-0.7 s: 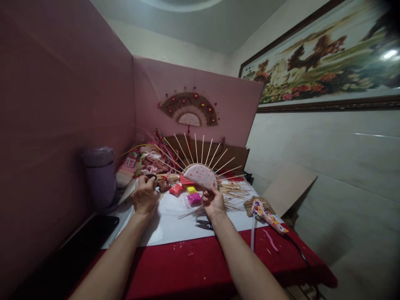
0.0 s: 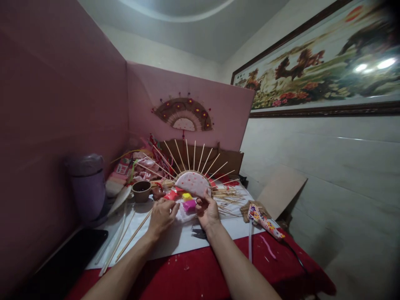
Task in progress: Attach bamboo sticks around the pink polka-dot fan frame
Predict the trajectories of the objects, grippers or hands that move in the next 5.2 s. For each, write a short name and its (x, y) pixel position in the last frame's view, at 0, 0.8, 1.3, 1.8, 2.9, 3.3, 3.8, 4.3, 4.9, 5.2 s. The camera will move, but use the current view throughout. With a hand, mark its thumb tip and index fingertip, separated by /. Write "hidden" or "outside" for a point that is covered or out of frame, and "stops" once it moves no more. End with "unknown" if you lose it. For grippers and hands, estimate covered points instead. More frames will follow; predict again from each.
pink polka-dot fan frame with bamboo sticks: (193, 184) (183, 188) (186, 186) (187, 186) (179, 183) (179, 182) (187, 177) (199, 179) (178, 187) (177, 188)
left hand: (178, 205)/(178, 210) (175, 192)/(177, 196) (165, 187)/(166, 187) (168, 188)/(168, 189) (173, 189)/(173, 187) (173, 189)/(173, 187) (180, 182)/(181, 182) (193, 182)/(192, 183) (173, 189)/(172, 189) (172, 192)/(171, 192)
right hand: (203, 191)/(205, 192) (196, 193)/(197, 192) (198, 191)/(198, 192) (198, 189)/(197, 190) (206, 186)/(200, 188) (212, 185)/(199, 186) (198, 190)/(191, 201) (208, 186)/(201, 189) (199, 188)/(188, 195) (196, 189)/(184, 202)

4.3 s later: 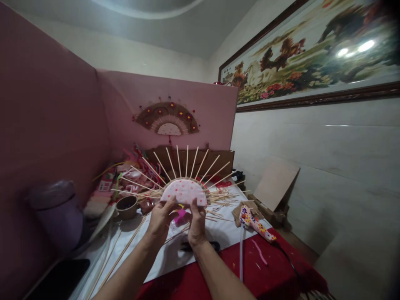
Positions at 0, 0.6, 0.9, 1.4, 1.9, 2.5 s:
pink polka-dot fan frame with bamboo sticks: (183, 193) (164, 201) (163, 203) (165, 206) (169, 204) (169, 205)
left hand: (176, 198)/(177, 197) (159, 204)/(158, 204) (159, 207)/(158, 207) (160, 210)/(160, 209) (165, 207)/(163, 211) (166, 207)/(165, 210)
right hand: (193, 199)/(188, 202) (185, 200)/(175, 209) (183, 201)/(170, 217) (184, 201)/(169, 215) (160, 223)/(158, 231) (155, 233)/(156, 239)

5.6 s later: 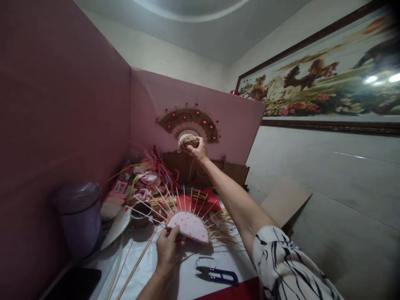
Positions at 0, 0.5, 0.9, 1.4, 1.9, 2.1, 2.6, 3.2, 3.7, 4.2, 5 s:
ball of jute twine: (188, 142) (195, 104) (210, 113) (203, 171) (202, 175) (188, 186) stops
left hand: (180, 224)/(177, 226) (177, 223)/(174, 230) (180, 222)/(175, 220) (215, 253)/(218, 243) (209, 239)/(213, 245) (208, 237)/(211, 245) (209, 239)/(212, 247) (209, 238)/(210, 245) (208, 239)/(205, 230) (211, 245)/(210, 238) (209, 242)/(208, 251)
right hand: (186, 145)/(193, 138) (195, 108)/(206, 98) (214, 108)/(216, 105) (208, 163)/(207, 167) (205, 168)/(202, 172) (206, 168)/(203, 172) (214, 157)/(214, 154) (227, 152)/(228, 147) (229, 140)/(233, 133) (228, 142)/(232, 135) (207, 249)/(198, 238)

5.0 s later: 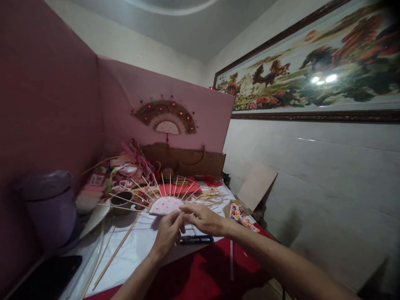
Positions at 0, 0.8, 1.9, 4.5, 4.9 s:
pink polka-dot fan frame with bamboo sticks: (167, 206) (169, 208) (143, 206) (174, 213) (173, 204)
left hand: (186, 214)/(186, 222) (163, 208)/(161, 209) (132, 180)/(128, 179) (164, 204)/(163, 193) (162, 202)/(157, 192)
right hand: (183, 218)/(177, 213) (203, 198)/(202, 203) (214, 190)/(211, 195) unknown

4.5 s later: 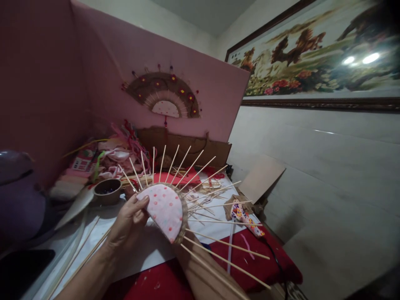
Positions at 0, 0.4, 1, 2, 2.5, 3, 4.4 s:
pink polka-dot fan frame with bamboo sticks: (162, 209) (163, 198) (160, 186) stops
left hand: (152, 198)/(152, 184) (149, 195)/(146, 183) (146, 195)/(144, 183) (144, 194)/(143, 181) (146, 195)/(145, 181) (145, 193)/(144, 181) (153, 196)/(150, 191)

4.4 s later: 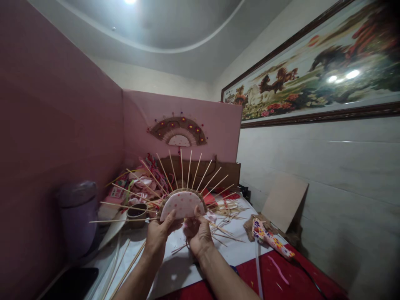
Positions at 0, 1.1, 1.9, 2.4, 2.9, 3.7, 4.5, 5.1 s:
pink polka-dot fan frame with bamboo sticks: (182, 205) (183, 204) (184, 203) (183, 203) (182, 203) (183, 203) (180, 199) (188, 190)
left hand: (178, 212)/(175, 209) (176, 210)/(175, 214) (180, 212)/(180, 216) (176, 211)/(176, 209) (176, 211)/(176, 205) (178, 212)/(178, 209) (172, 206)/(170, 195) (178, 192)/(178, 188)

